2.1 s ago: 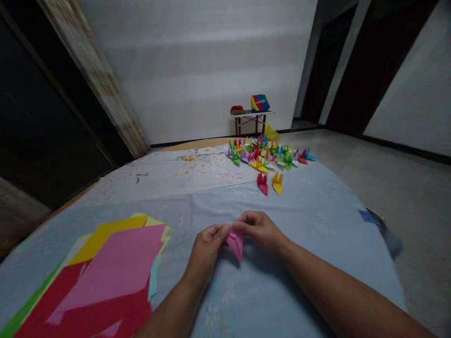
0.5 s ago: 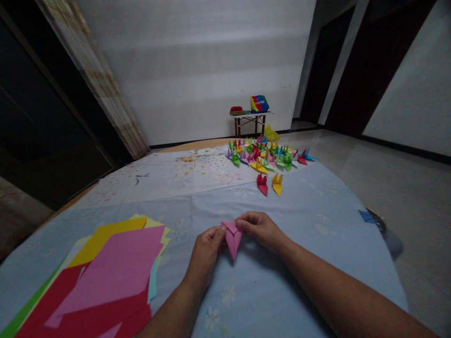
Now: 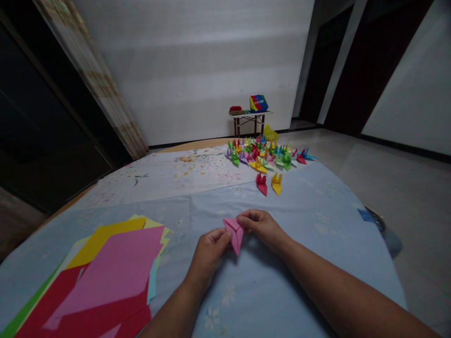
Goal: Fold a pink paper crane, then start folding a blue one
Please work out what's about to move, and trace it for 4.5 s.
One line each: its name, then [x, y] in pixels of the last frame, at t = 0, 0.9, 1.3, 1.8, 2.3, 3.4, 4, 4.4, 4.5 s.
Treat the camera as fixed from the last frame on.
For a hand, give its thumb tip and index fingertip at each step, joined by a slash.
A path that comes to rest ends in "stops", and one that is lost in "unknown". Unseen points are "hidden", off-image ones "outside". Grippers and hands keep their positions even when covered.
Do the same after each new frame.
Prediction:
pink folded origami paper: [235, 234] [231, 233] [231, 228] [233, 231] [227, 226] [231, 223] [226, 223] stops
left hand: [233, 232]/[240, 234] [232, 230]/[234, 230] [230, 231]/[233, 233] [239, 241]/[232, 227] [225, 227]/[228, 227] [229, 225]/[230, 227] [224, 224]/[225, 226] [224, 225]/[224, 231] [223, 225]/[225, 231]
right hand: [238, 220]/[239, 223] [236, 226]/[233, 221] [238, 219]/[235, 224] [240, 216]/[239, 226] [238, 219]/[239, 223] [243, 218]/[245, 216] [236, 232]/[232, 223] [236, 231]/[230, 225] [235, 231]/[230, 227]

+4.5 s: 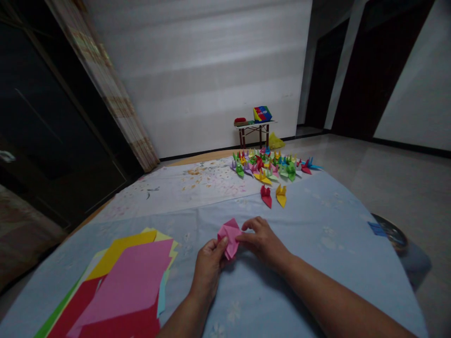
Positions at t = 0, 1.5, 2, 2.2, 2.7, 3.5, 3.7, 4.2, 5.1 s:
pink folded origami paper: [230, 238] [239, 245] [236, 251] [240, 252] [242, 257] [240, 257] [242, 258] [246, 262] [249, 268]
left hand: [229, 238]/[230, 244] [240, 248]/[229, 229] [232, 245]/[230, 232] [234, 246]/[234, 237] [236, 253]/[240, 241] [239, 243]/[241, 240] [240, 245]/[243, 241] [245, 250]/[248, 251] [248, 254]/[250, 262]
right hand: [241, 244]/[235, 240] [249, 230]/[249, 234] [247, 247]/[240, 237] [248, 243]/[241, 237] [247, 245]/[241, 243] [245, 239]/[243, 239] stops

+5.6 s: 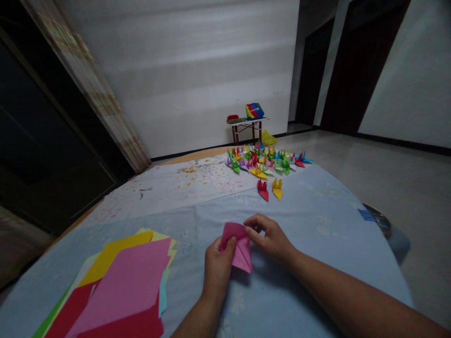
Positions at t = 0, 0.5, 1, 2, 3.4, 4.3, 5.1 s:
pink folded origami paper: [238, 246] [240, 247] [246, 249] [234, 244] [234, 250] [240, 265] [243, 272]
left hand: [237, 237]/[238, 238] [239, 241]/[238, 233] [242, 241]/[243, 233] [231, 233]/[236, 233] [236, 236]/[235, 238] [248, 252]/[243, 241] [251, 258]/[248, 245]
right hand: [247, 229]/[245, 229] [248, 237]/[243, 235] [249, 233]/[245, 232] [240, 249]/[232, 236] [239, 239]/[239, 237] [241, 239]/[241, 244] [241, 240]/[246, 247]

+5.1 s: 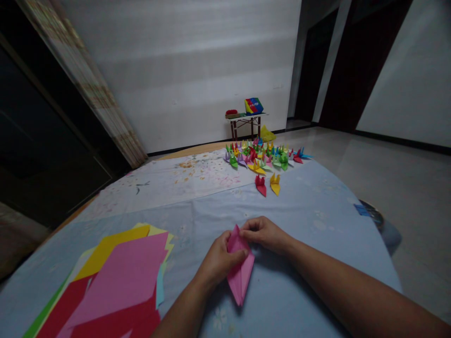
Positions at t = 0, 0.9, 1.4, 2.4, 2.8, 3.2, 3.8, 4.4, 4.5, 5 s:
pink folded origami paper: [240, 265] [241, 267] [241, 269] [238, 252] [237, 241] [236, 241] [240, 234] [242, 240] [241, 241] [241, 249]
left hand: [248, 252]/[245, 238] [249, 256]/[246, 242] [249, 258]/[248, 246] [245, 245]/[239, 234] [246, 245]/[237, 225] [246, 242]/[241, 231] [226, 224]/[237, 226] [239, 233]/[241, 234] [239, 233]/[240, 235] [238, 242]/[238, 247]
right hand: [239, 234]/[243, 240] [240, 233]/[243, 236] [240, 231]/[243, 234] [239, 235]/[243, 238] [241, 225]/[244, 228] [241, 236]/[243, 236] [244, 229]/[247, 231] [241, 235]/[248, 234] [241, 236]/[248, 236] [242, 241]/[252, 247]

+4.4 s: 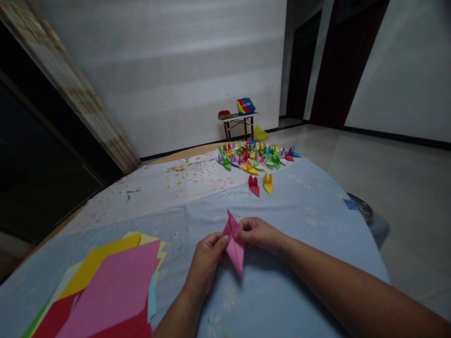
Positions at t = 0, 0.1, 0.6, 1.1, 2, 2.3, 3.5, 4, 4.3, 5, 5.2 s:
pink folded origami paper: [235, 243] [234, 244] [235, 253] [233, 244] [236, 244] [236, 242] [233, 253] [233, 257] stops
left hand: [231, 236]/[234, 237] [231, 237]/[233, 238] [231, 245]/[231, 251] [229, 246]/[232, 247] [234, 253]/[238, 252] [234, 254]/[237, 249] [228, 254]/[232, 254] [229, 257]/[229, 245] [228, 258]/[229, 245] [229, 261]/[229, 243] [230, 261]/[228, 242]
right hand: [235, 238]/[241, 237] [235, 240]/[241, 239] [236, 245]/[246, 249] [234, 244]/[241, 239] [235, 231]/[230, 230] [235, 227]/[231, 227] [230, 239]/[228, 233] [234, 253]/[230, 244] [236, 260]/[230, 243] stops

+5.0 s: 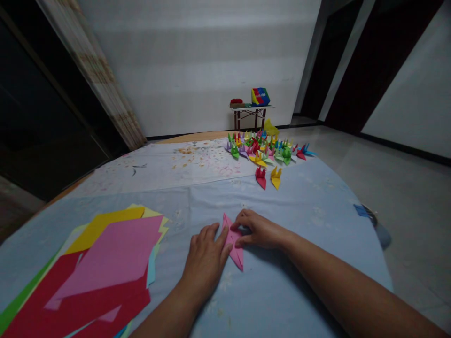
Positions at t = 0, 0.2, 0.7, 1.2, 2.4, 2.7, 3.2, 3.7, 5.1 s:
left hand: [228, 246]/[230, 229] [230, 246]/[229, 228] [238, 258]/[229, 228] [240, 258]/[231, 230] [242, 259]/[231, 229] [242, 258]/[230, 229] [242, 258]/[230, 228] [240, 256]/[232, 234] [263, 287]/[238, 242]
right hand: [237, 247]/[232, 231] [237, 247]/[232, 231] [236, 248]/[231, 232] [234, 232]/[229, 228] [225, 212]/[227, 214] [223, 214]/[227, 213] [226, 218]/[230, 217] [224, 216]/[229, 215] [223, 222]/[230, 215]

